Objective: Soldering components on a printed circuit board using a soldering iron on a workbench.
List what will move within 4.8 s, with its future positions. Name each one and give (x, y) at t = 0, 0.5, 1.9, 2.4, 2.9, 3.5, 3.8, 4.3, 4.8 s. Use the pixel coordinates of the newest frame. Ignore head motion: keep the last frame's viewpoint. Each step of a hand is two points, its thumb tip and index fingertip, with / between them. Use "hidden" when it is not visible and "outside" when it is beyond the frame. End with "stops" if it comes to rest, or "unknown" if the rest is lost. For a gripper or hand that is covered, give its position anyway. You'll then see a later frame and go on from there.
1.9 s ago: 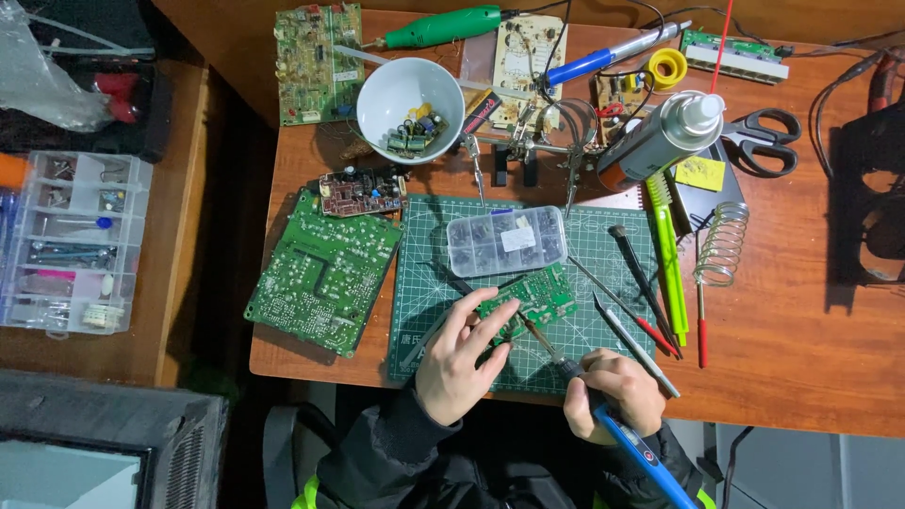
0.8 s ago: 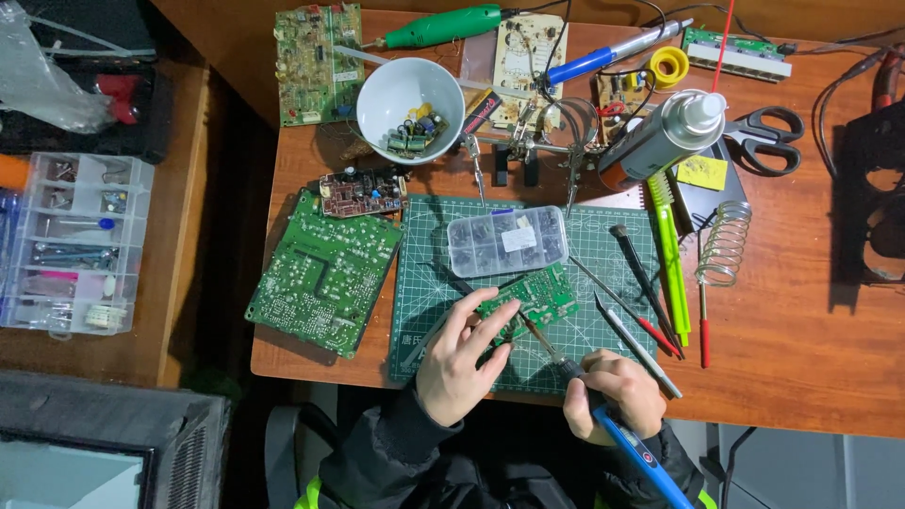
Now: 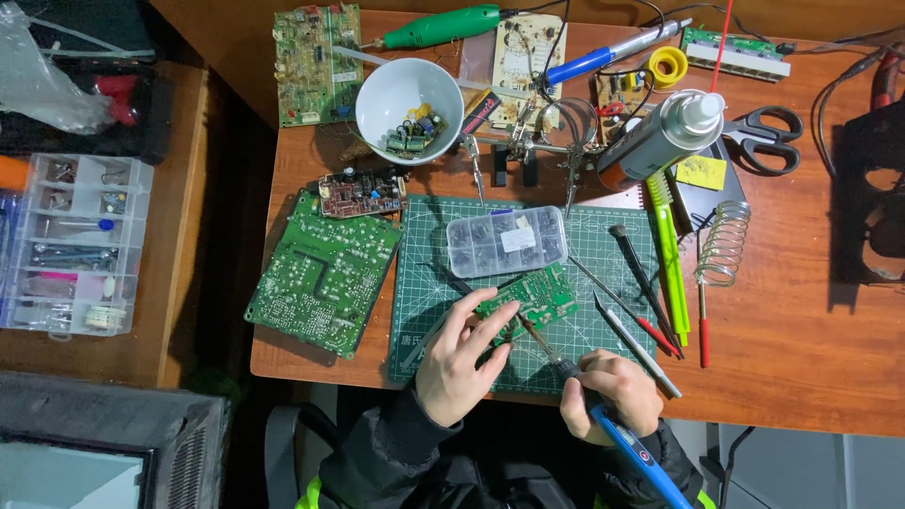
blue-handled soldering iron: (601, 416) (601, 416) (606, 415) (605, 415) (610, 414) (609, 413) (610, 414) (611, 411) (624, 399)
right hand: (569, 378)/(579, 383) (570, 377)/(579, 382) (579, 378)/(586, 381) (576, 377)/(585, 380) (583, 377)/(589, 380) (581, 376)/(589, 379) (580, 376)/(588, 379) (585, 373)/(595, 376) (600, 362)/(605, 371)

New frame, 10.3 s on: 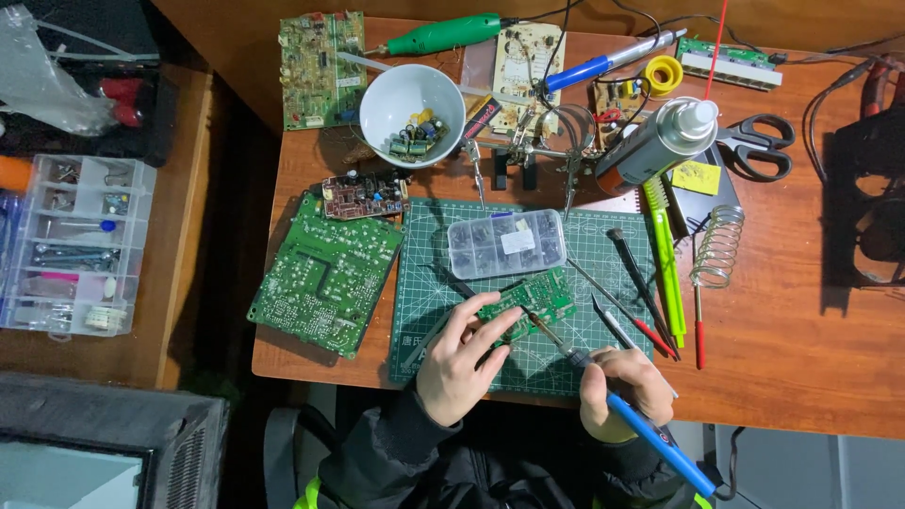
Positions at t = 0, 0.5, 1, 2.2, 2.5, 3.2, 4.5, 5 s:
right hand: (594, 364)/(600, 373) (594, 367)/(601, 378) (591, 364)/(598, 373) (600, 370)/(605, 381) (599, 368)/(603, 381) (602, 381)/(610, 370) (584, 366)/(595, 369) (583, 366)/(595, 371)

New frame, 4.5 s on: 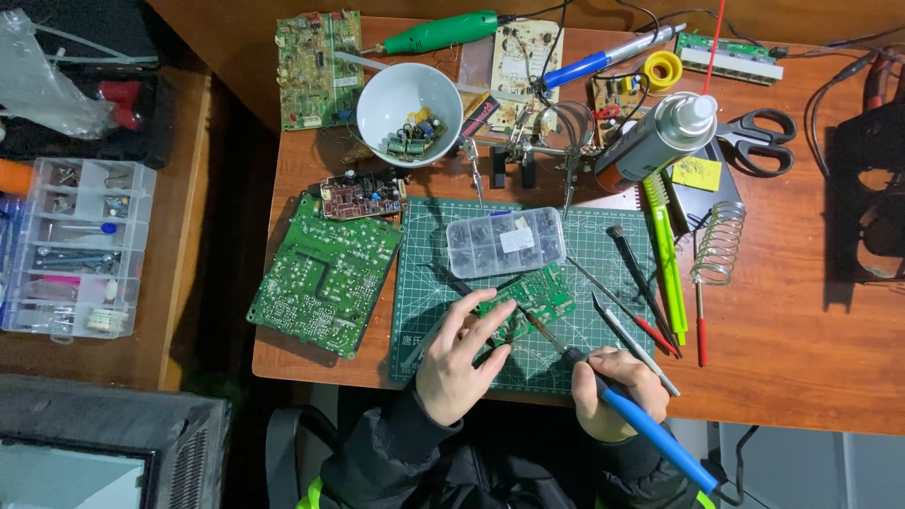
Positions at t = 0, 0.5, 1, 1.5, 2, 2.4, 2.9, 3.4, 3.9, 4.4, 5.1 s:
blue-handled soldering iron: (617, 399) (616, 400) (616, 399) (615, 399) (616, 400) (615, 401) (615, 402) (615, 401) (617, 409) (607, 412) (601, 413)
right hand: (583, 365)/(595, 367) (583, 364)/(595, 369) (583, 363)/(595, 368) (584, 361)/(593, 367) (583, 362)/(594, 366) (584, 365)/(595, 369) (584, 367)/(595, 370) (582, 365)/(594, 369) (585, 373)/(595, 377) (572, 379)/(583, 380) (566, 378)/(578, 378)

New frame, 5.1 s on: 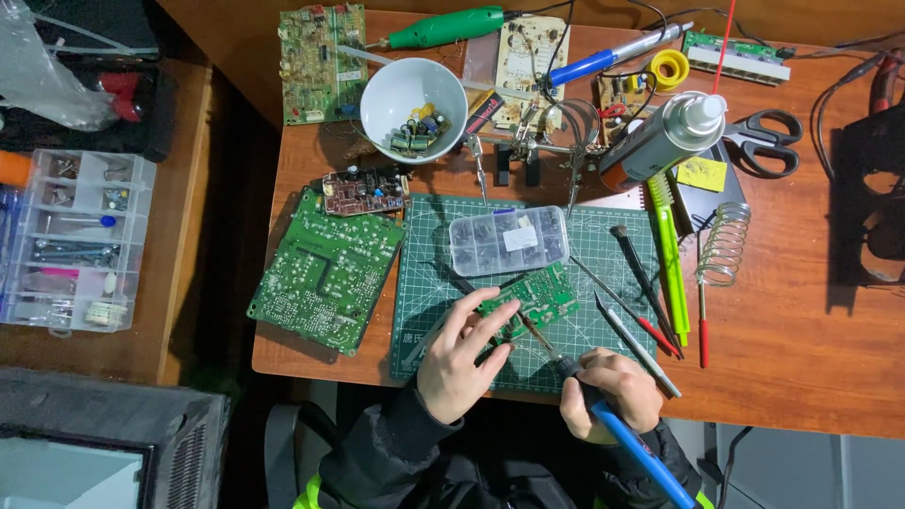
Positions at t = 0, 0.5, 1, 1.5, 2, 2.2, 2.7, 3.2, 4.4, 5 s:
right hand: (569, 379)/(581, 378) (569, 378)/(580, 380) (570, 377)/(579, 377) (571, 377)/(581, 378) (576, 379)/(584, 382) (574, 380)/(584, 380) (574, 379)/(585, 380) (589, 372)/(595, 379) stops

